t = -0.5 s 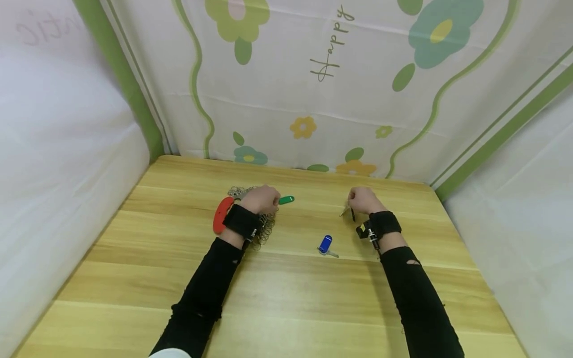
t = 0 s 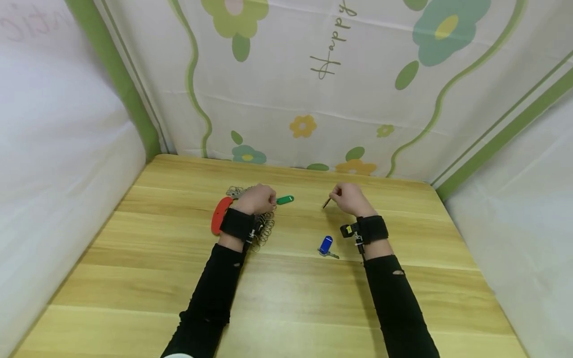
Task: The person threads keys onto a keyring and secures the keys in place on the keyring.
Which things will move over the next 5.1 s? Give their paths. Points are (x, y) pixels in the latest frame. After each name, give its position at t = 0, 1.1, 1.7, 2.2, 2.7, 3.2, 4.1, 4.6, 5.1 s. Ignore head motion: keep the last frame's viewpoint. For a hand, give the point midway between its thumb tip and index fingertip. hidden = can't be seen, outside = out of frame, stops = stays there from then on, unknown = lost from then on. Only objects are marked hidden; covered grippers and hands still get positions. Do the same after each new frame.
key with black tag: (328, 202) (294, 210) (285, 214) stops
right hand: (332, 197) (284, 201) (276, 205) stops

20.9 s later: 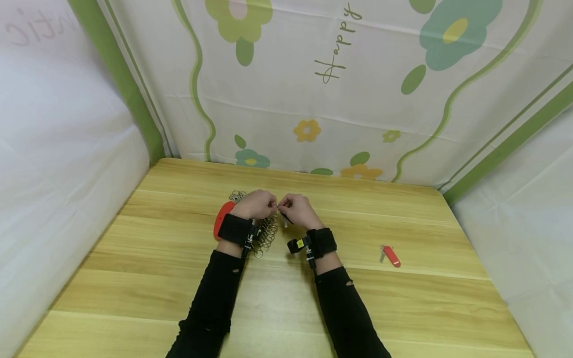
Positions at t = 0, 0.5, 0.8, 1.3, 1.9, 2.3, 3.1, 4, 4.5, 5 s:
left hand: (272, 212) (273, 213) (271, 212) (273, 212) (272, 213) (263, 213) (262, 221) (267, 229) (270, 231) (272, 233)
right hand: (277, 209) (277, 209) (277, 209) (276, 211) (282, 217) (282, 220) (293, 220) (332, 249) (329, 253) (325, 263)

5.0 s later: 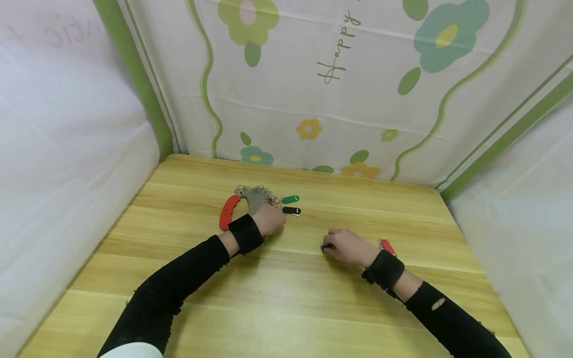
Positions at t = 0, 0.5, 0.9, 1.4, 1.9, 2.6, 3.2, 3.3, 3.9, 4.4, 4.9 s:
key with blue tag: (327, 247) (324, 247) (321, 237) (312, 228) (302, 221) (297, 211) (296, 214) stops
left hand: (275, 225) (274, 226) (276, 221) (276, 218) (281, 215) (286, 207) (284, 205) (284, 205) (281, 209) stops
right hand: (325, 253) (324, 252) (318, 241) (308, 223) (293, 214) (290, 202) (285, 206) stops

